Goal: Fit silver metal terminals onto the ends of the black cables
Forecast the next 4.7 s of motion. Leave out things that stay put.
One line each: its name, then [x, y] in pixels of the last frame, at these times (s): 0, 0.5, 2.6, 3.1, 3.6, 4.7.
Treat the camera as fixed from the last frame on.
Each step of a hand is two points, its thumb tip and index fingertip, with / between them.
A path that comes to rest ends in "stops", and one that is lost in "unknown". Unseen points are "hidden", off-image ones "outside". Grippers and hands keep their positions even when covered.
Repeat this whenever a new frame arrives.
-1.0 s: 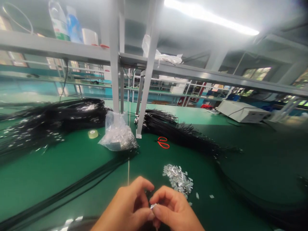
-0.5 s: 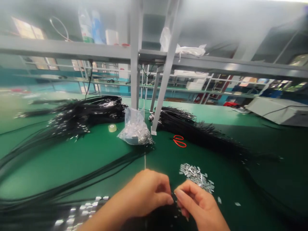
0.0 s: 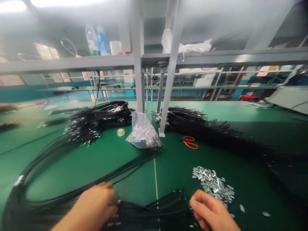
black cable: hidden [142, 164] hidden hidden hidden [177, 199]
silver metal terminal: hidden hidden hidden hidden [199, 173] [189, 199]
left hand: [116, 201]/[117, 203] [142, 168]/[145, 168] unknown
right hand: [188, 200]/[193, 209] [208, 185]/[204, 189] [184, 207]/[188, 211] [200, 175]/[197, 177] [203, 176]/[200, 179] [191, 195]/[188, 199]

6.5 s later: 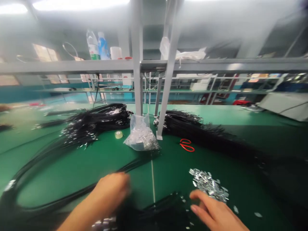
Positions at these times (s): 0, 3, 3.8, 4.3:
black cable: hidden [171, 209] [173, 186] [185, 195]
left hand: [122, 188]/[125, 188] [159, 212]/[165, 211] [172, 188]/[175, 191] [173, 201]/[187, 197]
right hand: [194, 201]/[193, 202] [186, 198]/[192, 210] [203, 189]/[199, 190] [200, 188]/[198, 186]

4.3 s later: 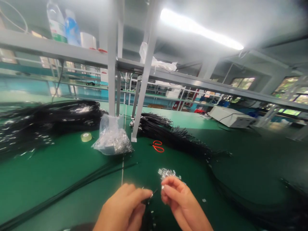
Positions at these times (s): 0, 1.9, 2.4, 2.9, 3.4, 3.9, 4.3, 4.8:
black cable: [150, 196] outside hidden hidden hidden hidden hidden hidden
black cable: hidden hidden [110, 174] [138, 177] [146, 196] [149, 198] [151, 200] [153, 203]
silver metal terminal: hidden hidden hidden hidden hidden [167, 193] [160, 201] [151, 201]
left hand: [138, 205]/[152, 197] [46, 218]/[53, 217] [104, 175]/[107, 175] [132, 181]/[133, 184] [138, 200]/[143, 204] unknown

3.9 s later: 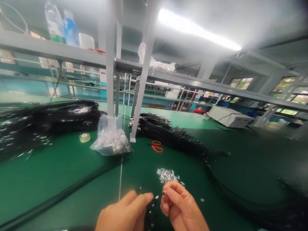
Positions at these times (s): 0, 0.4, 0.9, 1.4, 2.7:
black cable: [146, 198] [148, 200] [151, 203] [145, 188] [154, 204]
silver metal terminal: [164, 192] [157, 201] [149, 201] hidden hidden
right hand: [165, 187]/[166, 189] [158, 194]/[158, 196] [152, 192]/[155, 202] [166, 187]/[166, 194] [164, 197]/[162, 201]

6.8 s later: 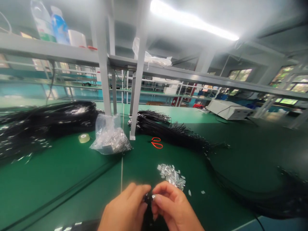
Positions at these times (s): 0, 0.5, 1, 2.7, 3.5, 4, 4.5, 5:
black cable: [146, 199] [149, 196] [148, 193] [146, 202] [117, 213] [140, 202] [116, 210] hidden
silver metal terminal: hidden hidden hidden [151, 203] [121, 212] hidden hidden hidden
left hand: [140, 203]/[150, 192] [147, 197]/[154, 199] [137, 197]/[142, 204] [135, 208]/[149, 186] [99, 224]/[107, 222] [132, 208]/[135, 204] outside/[81, 227] [111, 168]/[109, 166]
right hand: [155, 198]/[154, 195] [154, 191]/[155, 195] [160, 185]/[159, 191] [150, 202]/[151, 200] [146, 188]/[150, 200] unknown

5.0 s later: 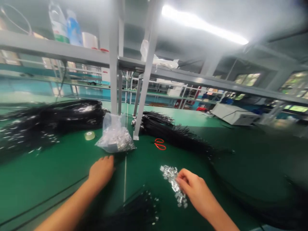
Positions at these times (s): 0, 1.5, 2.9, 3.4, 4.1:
black cable: [112, 163] [145, 198] hidden [152, 192] [142, 202]
silver metal terminal: hidden hidden hidden [159, 187] [150, 198]
left hand: [116, 166]/[114, 164] [136, 205]/[146, 185] unknown
right hand: [178, 178]/[179, 186] [157, 191]/[156, 191] [169, 174]/[165, 177] [161, 184]/[158, 185] [149, 197]/[152, 194]

